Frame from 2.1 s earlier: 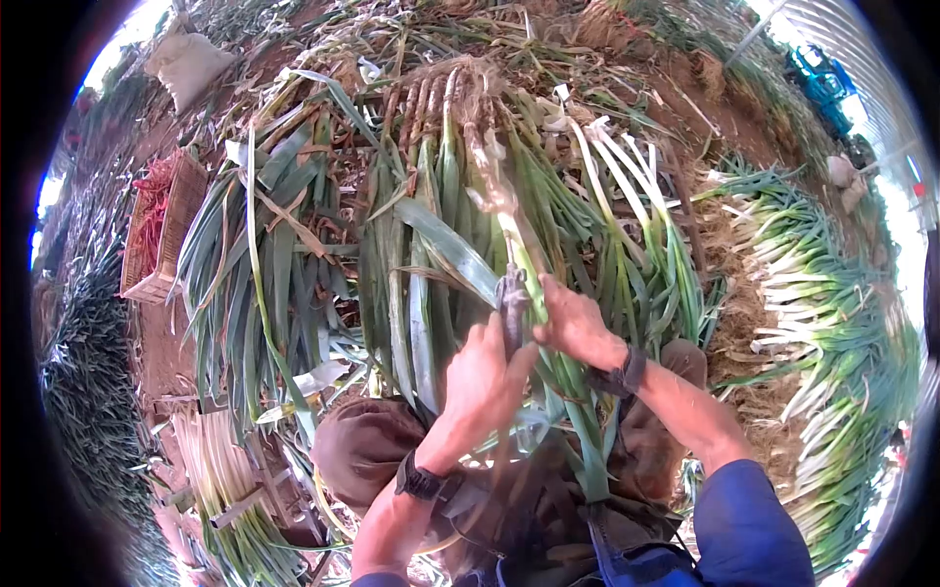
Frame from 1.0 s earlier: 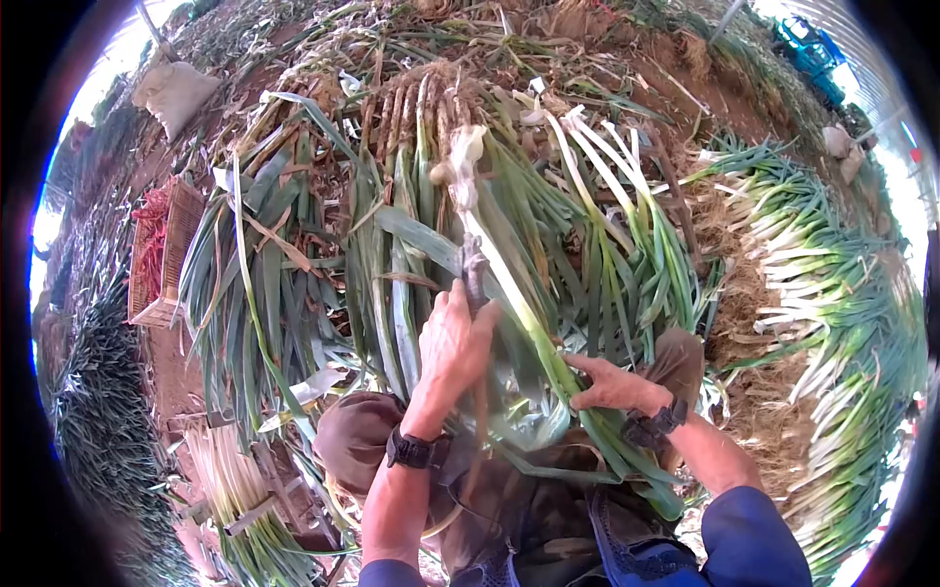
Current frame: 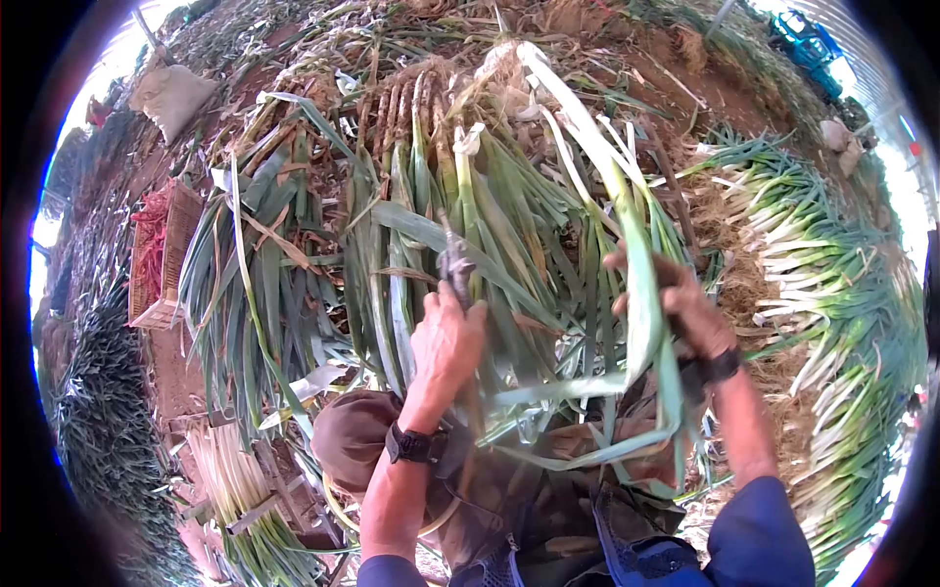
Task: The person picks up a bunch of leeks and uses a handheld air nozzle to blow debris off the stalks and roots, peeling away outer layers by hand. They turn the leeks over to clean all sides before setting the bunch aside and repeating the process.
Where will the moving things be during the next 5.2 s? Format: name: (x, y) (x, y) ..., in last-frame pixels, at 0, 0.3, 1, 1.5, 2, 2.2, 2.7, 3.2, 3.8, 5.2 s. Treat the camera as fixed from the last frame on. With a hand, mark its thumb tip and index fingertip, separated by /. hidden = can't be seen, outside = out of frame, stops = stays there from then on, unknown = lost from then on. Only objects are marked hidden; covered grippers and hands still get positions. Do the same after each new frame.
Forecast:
handheld air nozzle: (455, 267) (426, 276) (461, 280) (493, 284) (496, 253) (493, 258) (453, 265) (401, 258) (451, 264) (500, 256)
leek with long green leaves: (634, 235) (654, 223) (589, 226) stops
leek with long green leaves: (470, 213) (470, 213) (492, 225) (521, 290) (551, 316) (550, 318) (704, 157) (634, 196) stops
leek with broad fanned leaves: hidden hidden hidden hidden hidden hidden (461, 203) (461, 203) (495, 197) (566, 321)
left hand: (480, 302)/(443, 283) (453, 313)/(412, 291) (479, 332)/(442, 300) (511, 323)/(483, 305) (510, 281)/(489, 281) (508, 291)/(486, 282) (484, 299)/(439, 277) (435, 301)/(389, 283) (474, 322)/(433, 286) (514, 283)/(496, 274)
right hand: (660, 299)/(618, 246) (660, 235)/(651, 192) (494, 237)/(508, 217) (527, 324)/(534, 297) (571, 369)/(561, 356) (578, 368)/(564, 363) (697, 167)/(693, 128) (468, 205)/(472, 175) (476, 199)/(499, 169) (561, 345)/(544, 323)

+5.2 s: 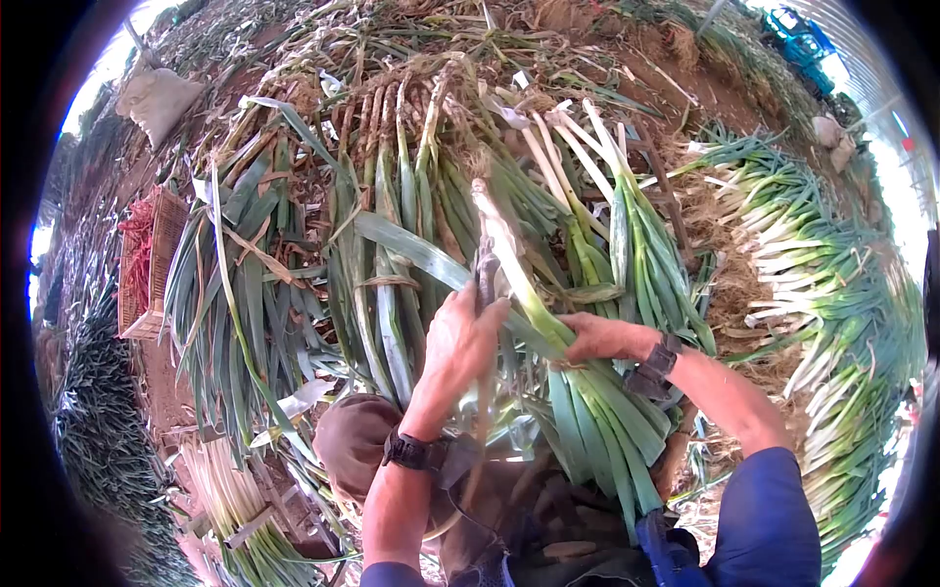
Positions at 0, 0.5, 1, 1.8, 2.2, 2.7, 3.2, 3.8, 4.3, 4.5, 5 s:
handheld air nozzle: (486, 271) (491, 290) (524, 318) (331, 291) (321, 295) (348, 285) (382, 271) (390, 282) (502, 367) (500, 357) (524, 361)
leek with broad fanned leaves: (555, 335) (548, 345) (640, 217) (581, 234) stops
bunch of unpeeled leeks: (385, 247) (385, 247) (385, 247) (395, 263) (439, 253) (433, 268) stops
leek with long green leaves: hidden hidden hidden hidden hidden (479, 232) (495, 222) (563, 125) (516, 297) (521, 300) (532, 307)
left hand: (501, 301)/(482, 290) (507, 324)/(487, 313) (523, 369)/(495, 325) (362, 330)/(319, 313) (358, 335)/(311, 313) (387, 329)/(336, 304) (417, 321)/(363, 292) (423, 339)/(376, 300) (513, 426)/(481, 381) (517, 412)/(494, 382) (534, 412)/(510, 379)
right hand: (550, 361)/(533, 337) (547, 383)/(559, 333) (625, 234)/(627, 215) (383, 328)/(379, 320) (461, 309)/(465, 287) (511, 300)/(510, 308) (478, 210)/(497, 209) (533, 116)/(545, 124) (513, 324)/(524, 257) (521, 331)/(530, 270) (536, 335)/(539, 287)

